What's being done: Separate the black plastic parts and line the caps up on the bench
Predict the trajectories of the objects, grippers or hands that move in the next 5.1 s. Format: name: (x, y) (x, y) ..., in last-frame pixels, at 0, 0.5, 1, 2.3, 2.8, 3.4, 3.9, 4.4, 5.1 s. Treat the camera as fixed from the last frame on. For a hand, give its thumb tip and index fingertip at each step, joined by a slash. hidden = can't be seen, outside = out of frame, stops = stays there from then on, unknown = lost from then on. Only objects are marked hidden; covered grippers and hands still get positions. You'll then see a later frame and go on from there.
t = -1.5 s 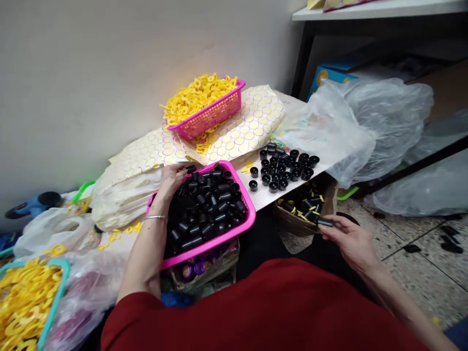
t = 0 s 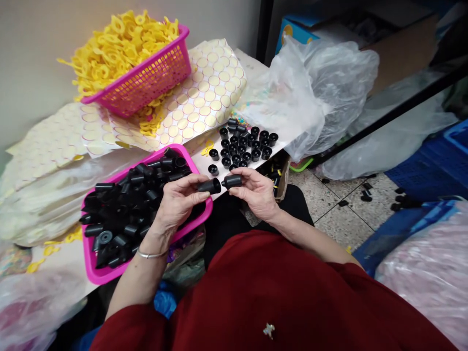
black plastic cylinder with pin: (233, 181) (225, 182) (229, 183) (215, 137) hidden hidden hidden hidden hidden
black plastic cylinder: hidden hidden hidden hidden (93, 191) (99, 181) (194, 194) (283, 202) (290, 206)
left hand: (212, 196)/(207, 180) (209, 195)/(205, 180) (207, 192)/(206, 180) (147, 181)/(138, 177) (104, 190)/(102, 184) (106, 186)/(94, 181) (198, 205)/(189, 192) (193, 179)/(190, 170) (229, 130)/(234, 130)
right hand: (229, 192)/(231, 173) (222, 192)/(221, 173) (224, 192)/(224, 175) (216, 139)/(210, 135) unknown

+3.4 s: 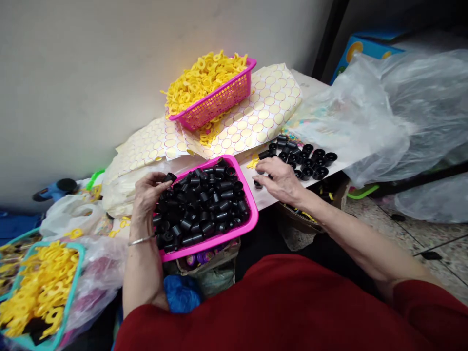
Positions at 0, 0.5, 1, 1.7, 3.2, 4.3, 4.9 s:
black plastic cylinder: (171, 177) (248, 203) (342, 231) (349, 238) (384, 210) hidden hidden
left hand: (175, 182)/(168, 177) (250, 214)/(244, 199) (249, 188)/(245, 179) (280, 145)/(284, 144) (382, 197)/(366, 176) (246, 165)/(248, 160) (213, 160)/(213, 160)
right hand: (253, 176)/(252, 177) (246, 212)/(241, 199) (347, 220)/(339, 222) (344, 239)/(339, 229) (363, 209)/(372, 190) (290, 139)/(288, 135) (304, 113)/(296, 114)

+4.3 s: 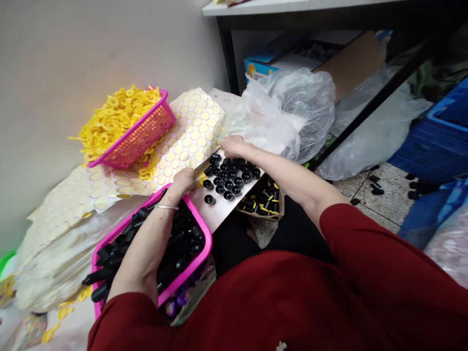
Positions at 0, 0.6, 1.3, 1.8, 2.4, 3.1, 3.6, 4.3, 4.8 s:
black plastic cylinder with pin: hidden (222, 135) (228, 208) (205, 217) (226, 220) (212, 222) hidden hidden hidden
black plastic cap: hidden hidden (159, 211) (174, 220) hidden hidden hidden hidden hidden
black plastic cap: hidden hidden hidden hidden hidden (194, 228) (208, 225) (206, 156) (228, 150)
left hand: (195, 188)/(196, 182) (151, 199)/(154, 197) (165, 218)/(157, 206) (174, 227)/(172, 211) (177, 220)/(182, 216) (204, 237)/(202, 220) (215, 231)/(213, 214) (214, 163)/(210, 153) (231, 157)/(230, 154)
right hand: (224, 153)/(223, 150) (222, 133)/(218, 134) (229, 213)/(225, 196) (199, 231)/(199, 208) (223, 229)/(223, 216) (209, 232)/(203, 217) (213, 262)/(201, 209) (278, 220)/(276, 222) (279, 216)/(278, 219)

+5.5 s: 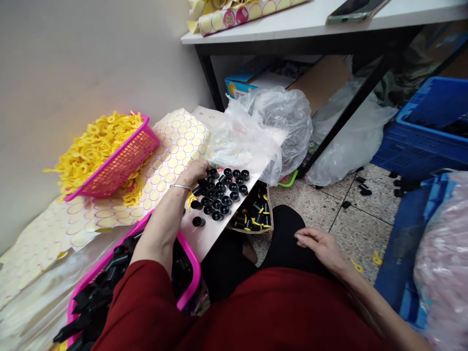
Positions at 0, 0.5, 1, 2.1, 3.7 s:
black plastic cap: hidden (165, 193) (110, 257) (125, 266) (125, 276)
black plastic cylinder with pin: hidden hidden hidden (165, 254) (181, 243)
left hand: (203, 174)/(209, 174) (176, 200)/(168, 191) (122, 253)/(108, 251) (141, 260)/(126, 256) (141, 267)/(129, 258)
right hand: (294, 234)/(294, 236) (239, 187)/(239, 191) (169, 226)/(165, 232) (165, 258)/(165, 245) (179, 247)/(178, 229)

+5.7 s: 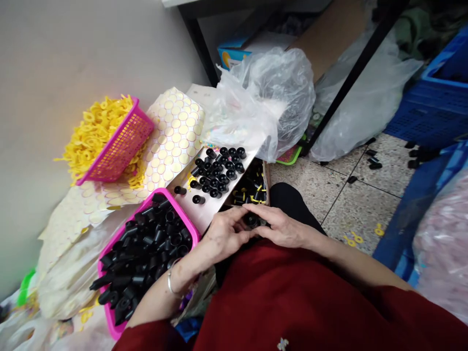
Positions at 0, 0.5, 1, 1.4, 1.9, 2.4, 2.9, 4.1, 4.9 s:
black plastic cylinder with pin: (251, 220) (257, 191) (197, 144) hidden hidden hidden hidden hidden hidden
black plastic cap: hidden hidden (170, 172) (155, 187) (149, 190) (135, 193) (177, 210) (204, 212) (181, 176)
black plastic cylinder with pin: hidden hidden hidden hidden hidden hidden (192, 184) (220, 200) (249, 203)
right hand: (255, 227)/(241, 206) (254, 198)/(250, 184) (202, 148)/(194, 144) (199, 153)/(194, 150) (208, 160)/(206, 164) (199, 160)/(198, 163) (196, 186)/(193, 172) (218, 208)/(209, 195) (245, 205)/(247, 199)

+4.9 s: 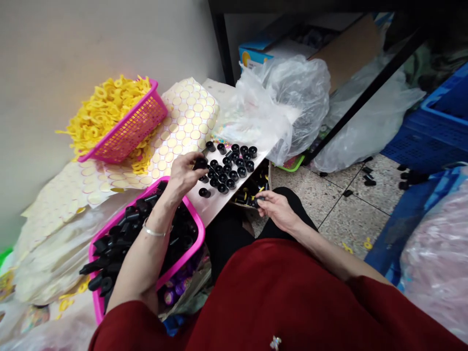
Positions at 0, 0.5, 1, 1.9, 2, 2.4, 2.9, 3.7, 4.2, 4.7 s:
black plastic cap: (200, 164) (212, 143) (212, 144) (211, 143) (211, 143) (211, 143) hidden hidden hidden hidden
black plastic cylinder with pin: (260, 200) (284, 202) (284, 201) (277, 203) (276, 203) (274, 202) (277, 203) (274, 174) (253, 173) (258, 179)
black plastic cap: hidden hidden hidden hidden hidden hidden hidden (230, 152) (237, 175) (232, 178)
left hand: (208, 171)/(206, 160) (213, 151)/(211, 146) (216, 154)/(212, 150) unknown
right hand: (256, 202)/(256, 197) (281, 201)/(281, 198) (281, 200)/(281, 199) (274, 203)/(274, 200) (274, 203)/(273, 200) (273, 203)/(272, 200) (275, 203)/(274, 200) (272, 180)/(271, 168) (251, 181)/(250, 167) (253, 190)/(256, 172)

